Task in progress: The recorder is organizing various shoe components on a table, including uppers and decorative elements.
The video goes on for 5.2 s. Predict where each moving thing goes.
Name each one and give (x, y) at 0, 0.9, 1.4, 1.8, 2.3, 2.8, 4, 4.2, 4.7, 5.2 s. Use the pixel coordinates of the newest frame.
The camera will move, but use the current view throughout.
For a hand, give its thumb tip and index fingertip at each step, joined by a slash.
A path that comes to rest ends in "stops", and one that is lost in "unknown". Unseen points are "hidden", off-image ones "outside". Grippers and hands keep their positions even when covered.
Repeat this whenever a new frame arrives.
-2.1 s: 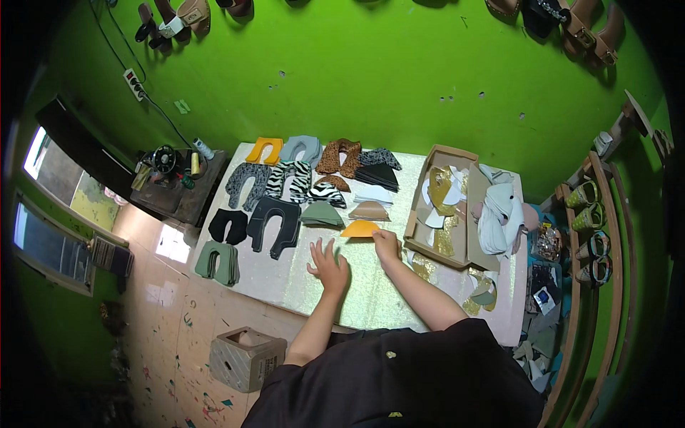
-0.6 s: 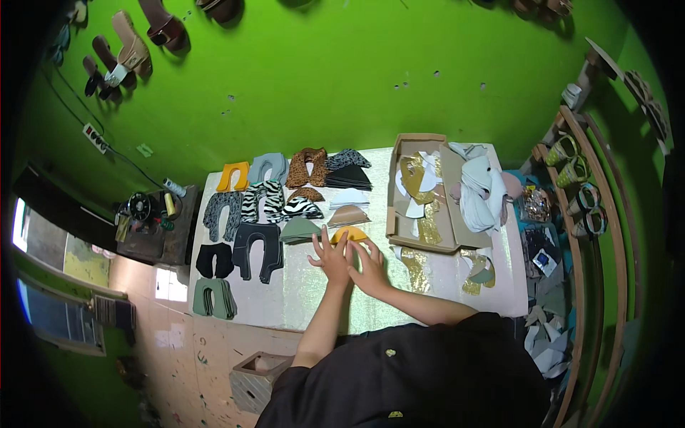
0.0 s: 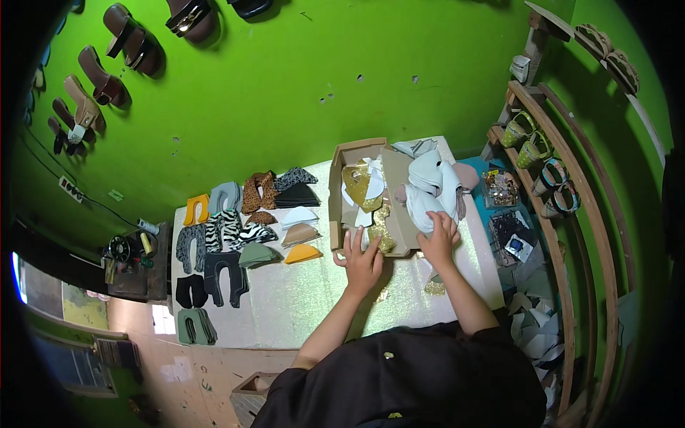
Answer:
bunch of pale grey and mauve uppers: (425, 209) (452, 210) (437, 241) stops
stack of zebra-print half-moon pieces: (414, 148) (414, 148) (414, 148) (414, 148) (414, 148) (406, 152) (403, 227) (400, 252) (400, 295) (399, 296)
thin grey-green piece: hidden hidden hidden hidden hidden hidden hidden (398, 237) (400, 276) hidden
left hand: (377, 253)/(379, 237) (403, 249)/(395, 230) (410, 254)/(403, 230) (403, 228)/(391, 204) (406, 231)/(398, 209) (409, 233)/(400, 213) (387, 239)/(391, 226) (381, 269)/(386, 257) (384, 312)/(386, 299) (377, 290)/(371, 273)
right hand: (420, 236)/(429, 217) (469, 215)/(469, 208) (451, 237)/(449, 226) (415, 185)/(415, 172) (415, 164)/(430, 144) (418, 159)/(413, 153) (410, 232)/(405, 220) (415, 234)/(414, 223) (425, 279)/(420, 280) (425, 279)/(415, 273)

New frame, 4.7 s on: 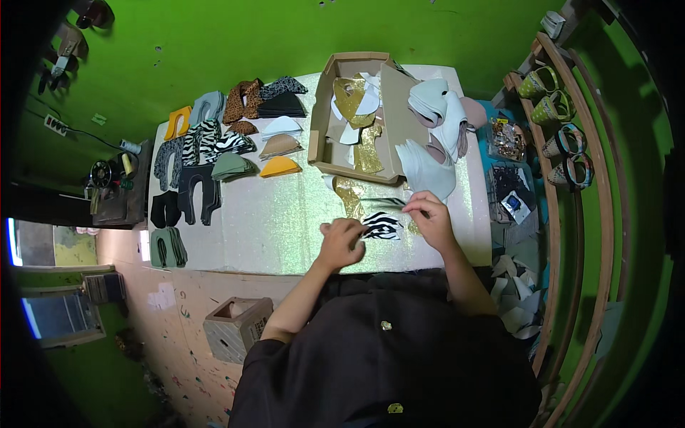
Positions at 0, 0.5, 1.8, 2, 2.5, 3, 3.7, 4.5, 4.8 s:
zebra-print fabric pieces: hidden hidden (386, 79) (386, 83) (391, 78) (429, 55) (407, 171) (384, 218) hidden
open cardboard box of gold and white pieces: (359, 119) (359, 119) (361, 140) (358, 139) (357, 134) (357, 121) stops
left hand: (361, 243)/(365, 229) (356, 216)/(351, 195) (357, 87)/(357, 72) (357, 88)/(357, 72) (351, 85)/(352, 67) (350, 102)/(352, 90) (383, 173)/(390, 172) (372, 216)/(378, 213) (368, 233)/(367, 219)
right hand: (411, 212)/(406, 212) (412, 212)/(402, 204) (393, 90)/(398, 73) (395, 90)/(399, 75) (395, 84)/(400, 84) (427, 65)/(427, 67) (415, 184)/(412, 172) (392, 224)/(394, 217) (380, 232)/(384, 219)

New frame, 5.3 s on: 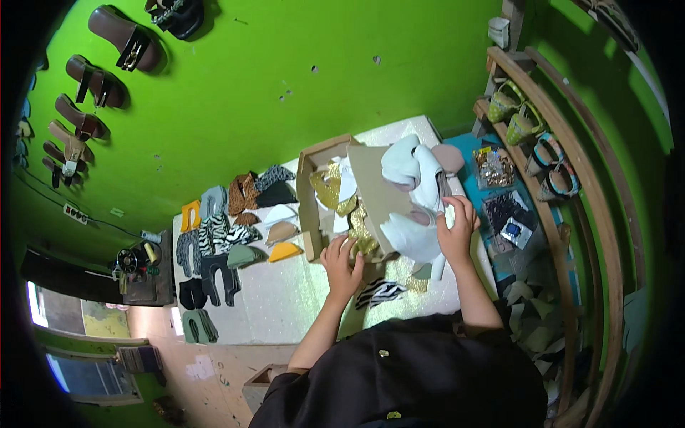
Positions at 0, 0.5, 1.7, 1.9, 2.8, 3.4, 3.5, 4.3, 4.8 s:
zebra-print half-moon piece: hidden hidden (349, 145) (365, 129) (397, 269) (376, 289) (375, 289) hidden hidden
left hand: (362, 256)/(357, 240) (380, 205)/(367, 182) (379, 215)/(374, 199) (380, 213)/(375, 198) (351, 279)/(351, 274) (373, 306)/(362, 287) (374, 303)/(363, 286) (380, 306)/(374, 290) (381, 309)/(373, 291)
right hand: (440, 218)/(443, 201) (389, 161)/(388, 148) (360, 149)/(358, 147) (374, 140)/(378, 136) (411, 276)/(415, 270) (385, 299)/(381, 275) (383, 299)/(382, 275) (386, 304)/(386, 287) (389, 305)/(390, 289)

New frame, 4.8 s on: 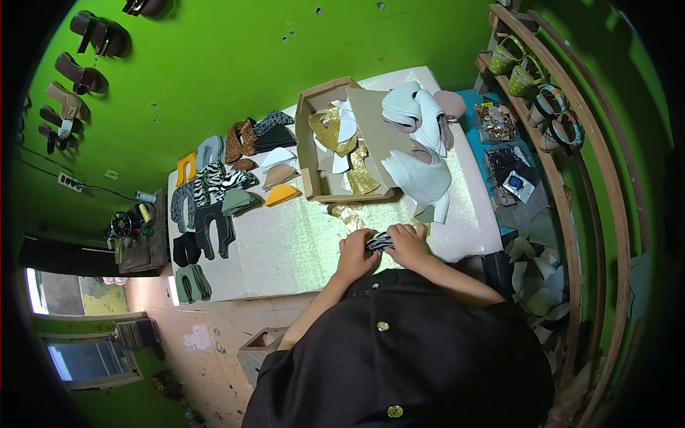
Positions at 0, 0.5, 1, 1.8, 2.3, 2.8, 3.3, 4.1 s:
stack of zebra-print half-moon pieces: (379, 242) (378, 245) (382, 237) (387, 235) (386, 235) (338, 247) (289, 244) (294, 241)
left hand: (380, 256)/(372, 236) (379, 256)/(373, 237) (381, 247)/(381, 226) (384, 245)/(383, 233) (377, 246)/(377, 233) (330, 256)/(328, 244) (285, 252)/(283, 244) (288, 247)/(286, 238)
right hand: (388, 253)/(390, 234) (389, 250)/(388, 240) (389, 243)/(385, 230) (393, 242)/(391, 229) (393, 243)/(395, 230) (349, 253)/(348, 242) (300, 248)/(297, 240) (304, 249)/(310, 238)

